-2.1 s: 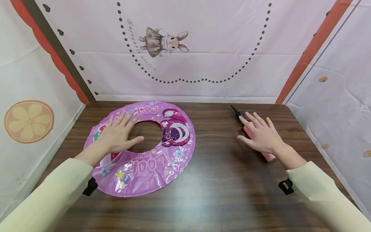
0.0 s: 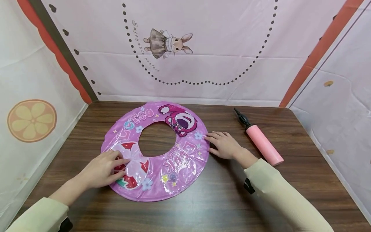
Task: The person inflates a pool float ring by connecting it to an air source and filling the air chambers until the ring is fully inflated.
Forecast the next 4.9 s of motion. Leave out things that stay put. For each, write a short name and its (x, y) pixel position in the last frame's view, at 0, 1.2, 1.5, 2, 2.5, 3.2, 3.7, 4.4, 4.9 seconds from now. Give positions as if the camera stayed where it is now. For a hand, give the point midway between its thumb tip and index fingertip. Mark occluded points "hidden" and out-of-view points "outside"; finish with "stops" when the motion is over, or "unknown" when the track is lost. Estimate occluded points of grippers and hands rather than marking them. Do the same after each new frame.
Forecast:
left hand: (124, 169) (168, 182) (177, 174) (184, 165) (187, 158) (184, 143) (188, 143) stops
right hand: (204, 144) (198, 157) (199, 146) (197, 136) (196, 135) (191, 142) (193, 142) stops

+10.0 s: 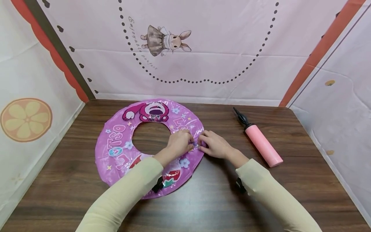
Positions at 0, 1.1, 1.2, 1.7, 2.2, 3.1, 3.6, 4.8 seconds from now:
pink hand pump with black nozzle: (259, 139) (259, 139) (259, 139) (259, 139) (259, 139) (240, 137) (232, 142) (230, 140)
left hand: (191, 145) (192, 144) (192, 144) (191, 143) (188, 141) (188, 140) stops
right hand: (197, 146) (221, 126) (227, 124) (253, 129) (257, 141) (248, 141) (243, 145) (240, 141)

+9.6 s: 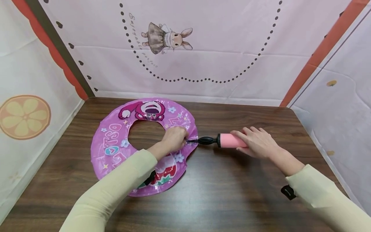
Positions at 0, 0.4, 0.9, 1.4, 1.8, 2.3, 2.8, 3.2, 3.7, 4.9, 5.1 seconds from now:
pink hand pump with black nozzle: (227, 140) (227, 140) (227, 139) (226, 137) (224, 136) (244, 134) (235, 134) (223, 136) (259, 130) (232, 133) (228, 134)
left hand: (182, 141) (183, 142) (198, 137) (206, 140) (204, 140) stops
right hand: (233, 142) (234, 141) (236, 140) (235, 137) (233, 136) (261, 133) (254, 130) (234, 134) (275, 127) unknown

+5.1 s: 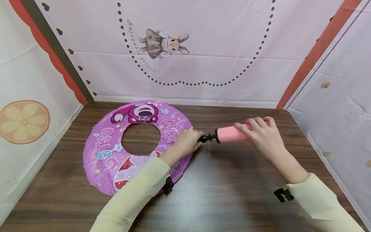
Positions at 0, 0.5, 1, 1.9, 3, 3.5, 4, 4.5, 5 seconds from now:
pink hand pump with black nozzle: (224, 135) (226, 137) (250, 132) (236, 137) (224, 139) (256, 130) (219, 138) (230, 136) (240, 132)
right hand: (239, 130) (239, 134) (265, 132) (252, 135) (237, 139) (272, 129) (232, 135) (249, 135) (262, 129)

